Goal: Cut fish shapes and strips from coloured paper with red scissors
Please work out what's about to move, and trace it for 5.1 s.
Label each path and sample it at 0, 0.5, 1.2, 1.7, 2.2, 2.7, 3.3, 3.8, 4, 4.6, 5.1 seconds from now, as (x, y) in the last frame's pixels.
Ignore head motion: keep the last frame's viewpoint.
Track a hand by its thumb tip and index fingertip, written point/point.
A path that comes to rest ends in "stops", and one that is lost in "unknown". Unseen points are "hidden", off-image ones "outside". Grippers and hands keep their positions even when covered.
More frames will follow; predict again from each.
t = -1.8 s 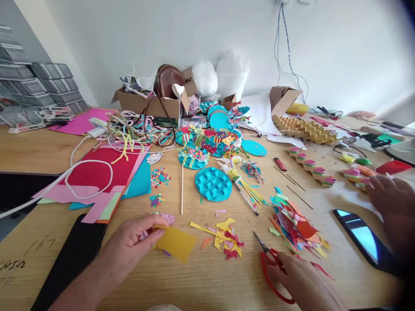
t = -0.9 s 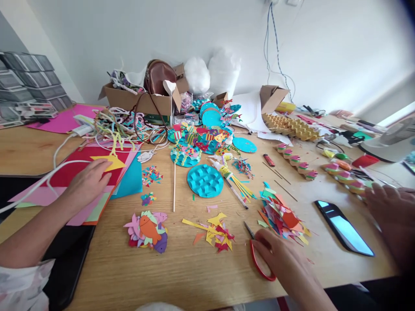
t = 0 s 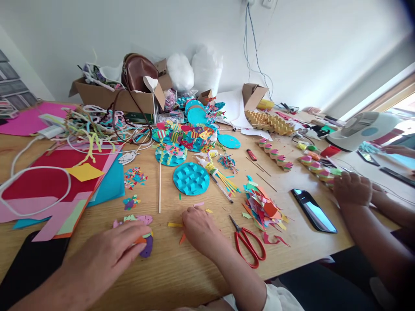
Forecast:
red-handled scissors: (244, 239) (244, 239) (244, 239) (244, 239) (244, 239) (244, 239) (242, 240) (245, 232) (234, 236) (202, 232) (195, 219)
narrow yellow paper strip: (176, 225) (185, 213) (184, 216) (183, 208) (177, 216) (170, 197) (177, 197) (175, 195) (161, 191) (158, 195) (168, 196)
left hand: (144, 240)/(154, 233) (176, 223)/(182, 215) (177, 209)/(184, 211) (168, 207)/(174, 200) (182, 222)/(188, 222) (182, 218)/(180, 226) (180, 222)/(176, 231) (183, 222)/(177, 228) (181, 217)/(179, 219) (181, 213)/(180, 216) (186, 220)/(184, 224)
right hand: (189, 222)/(187, 226) (187, 220)/(192, 224) (193, 211)/(190, 231) (185, 220)/(186, 232) (184, 225)/(184, 236) (179, 223)/(182, 234) (247, 240)/(245, 241) (250, 237)/(245, 231) (230, 233)/(232, 237) (195, 231)/(200, 232) (185, 222)/(190, 217)

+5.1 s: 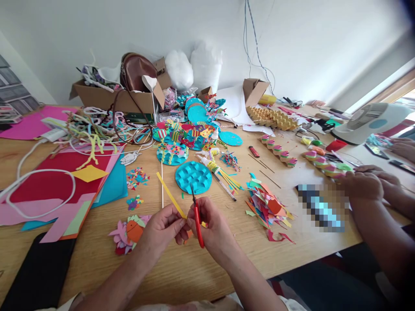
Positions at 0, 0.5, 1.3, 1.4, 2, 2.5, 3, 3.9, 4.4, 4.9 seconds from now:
red-handled scissors: (197, 219) (205, 240) (200, 241) (199, 240) (199, 241) (201, 241) (201, 243) (200, 242) (241, 244) (244, 246)
narrow yellow paper strip: (171, 196) (160, 198) (165, 198) (165, 198) (165, 199) (169, 203) (168, 204) (171, 204) (164, 204) (200, 245)
left hand: (189, 220)/(187, 224) (182, 217)/(183, 216) (184, 218)/(186, 220) (184, 218)/(186, 220) (187, 223)/(189, 223) (188, 224)/(189, 226) (190, 226)/(192, 228) (192, 228)/(193, 230) (187, 224)/(187, 230) (186, 231)/(194, 235)
right hand: (188, 221)/(193, 216) (201, 237)/(206, 242) (197, 239)/(202, 244) (196, 239)/(202, 244) (199, 240)/(203, 244) (199, 239)/(203, 245) (200, 241)/(202, 246) (199, 240)/(202, 247) (242, 243)/(244, 250) (220, 233)/(203, 229)

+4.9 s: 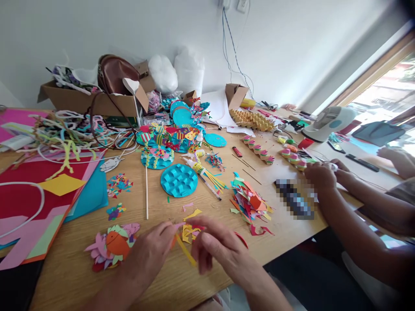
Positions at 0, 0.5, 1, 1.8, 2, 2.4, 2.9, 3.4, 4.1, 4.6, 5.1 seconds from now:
red-handled scissors: (240, 239) (240, 239) (240, 239) (240, 239) (240, 239) (240, 239) (240, 239) (240, 239) (240, 239) (240, 239) (225, 244)
narrow yellow paper strip: (184, 249) (176, 234) (213, 178) stops
large orange paper piece: (255, 201) (255, 201) (255, 201) (255, 201) (255, 201) (255, 201) (288, 189) (277, 195) (240, 206) (209, 212) (190, 207)
left hand: (171, 235)/(179, 238) (163, 224)/(169, 221) (165, 230)/(165, 238) (161, 228)/(167, 226) (162, 227)/(168, 224) (166, 230)/(163, 241) (165, 229)/(167, 233) (168, 232)/(170, 237) (222, 213)/(222, 205) (208, 205)/(214, 208) (185, 208)/(195, 204)
right hand: (201, 233)/(185, 231) (183, 255)/(182, 260) (224, 179)/(219, 180) (228, 183)/(225, 183) (263, 191)/(257, 190) (254, 205)/(255, 208) (294, 195)/(293, 198) (278, 200)/(278, 201) (242, 223)/(232, 220) (232, 228)/(221, 227) (230, 245)/(229, 245)

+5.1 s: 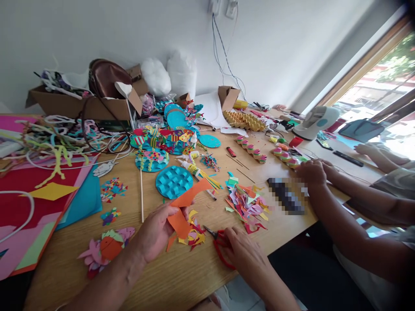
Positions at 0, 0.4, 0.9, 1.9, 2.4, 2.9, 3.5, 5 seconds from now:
red-handled scissors: (220, 243) (236, 232) (229, 217) (203, 250) (188, 258) (187, 249) (189, 247) (213, 230)
large orange paper piece: (184, 207) (183, 215) (185, 227) (160, 223) (160, 221) (165, 221) (170, 225) (168, 225)
left hand: (179, 209)/(189, 204) (188, 216)/(188, 209) (189, 222)/(188, 222) (163, 214)/(157, 224) (161, 212)/(155, 226) (167, 215)/(162, 227) (173, 219)/(170, 229) (166, 211)/(164, 209)
right hand: (226, 244)/(225, 244) (228, 231)/(230, 229) (215, 215)/(222, 211) (188, 242)/(188, 261) (173, 252)/(178, 269) (172, 240)/(177, 259) (174, 241)/(177, 256) (216, 231)/(214, 230)

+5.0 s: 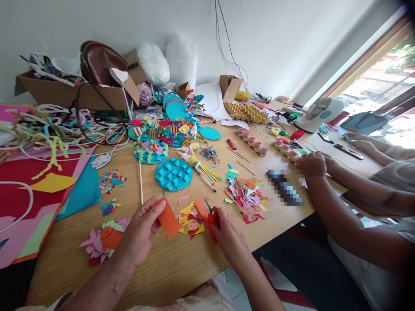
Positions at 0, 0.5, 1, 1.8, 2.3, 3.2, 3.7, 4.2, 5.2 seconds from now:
red-handled scissors: (212, 220) (233, 214) (213, 205) (203, 177) (190, 211) (192, 212) (196, 230) (188, 240) (185, 237)
large orange paper piece: (167, 216) (170, 211) (179, 204) (170, 214) (166, 202) (165, 205) (152, 193) (153, 192) (156, 196)
small orange paper offcut: (202, 208) (218, 210) stops
left hand: (166, 202)/(164, 200) (161, 197)/(164, 199) (167, 202)/(171, 203) (178, 208)/(180, 210) (170, 200)/(170, 202) (172, 206)/(170, 213) (166, 204)/(168, 204) (167, 204)/(168, 204) (168, 207)/(169, 212)
right hand: (215, 222)/(213, 221) (231, 215)/(234, 219) (193, 207)/(204, 206) (188, 184)/(195, 182) (170, 218)/(181, 213) (174, 219)/(184, 214) (182, 223)/(189, 234) (176, 232)/(185, 246) (172, 232)/(184, 243)

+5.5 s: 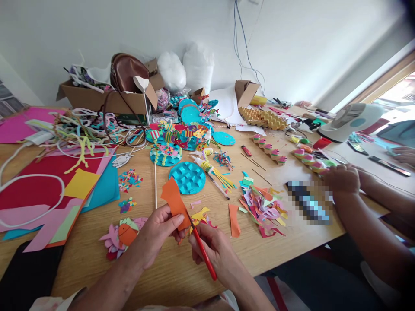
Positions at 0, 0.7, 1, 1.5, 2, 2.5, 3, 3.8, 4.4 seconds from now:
large orange paper piece: (176, 203) (175, 205) (176, 207) (177, 209) (177, 210) (179, 212) (179, 214) (181, 219) (183, 225)
left hand: (186, 216)/(188, 221) (179, 207)/(178, 216) (181, 209)/(180, 219) (184, 211)/(182, 219) (184, 212)/(181, 221) (185, 212)/(181, 221) (185, 214)/(180, 223) (185, 211)/(181, 222) (188, 216)/(185, 228)
right hand: (187, 236)/(194, 249) (185, 236)/(196, 250) (185, 236)/(193, 249) (185, 234)/(193, 248) (185, 235)/(191, 249) (185, 233)/(191, 247) (185, 229)/(186, 246) (185, 227)/(188, 246) (187, 226)/(185, 245)

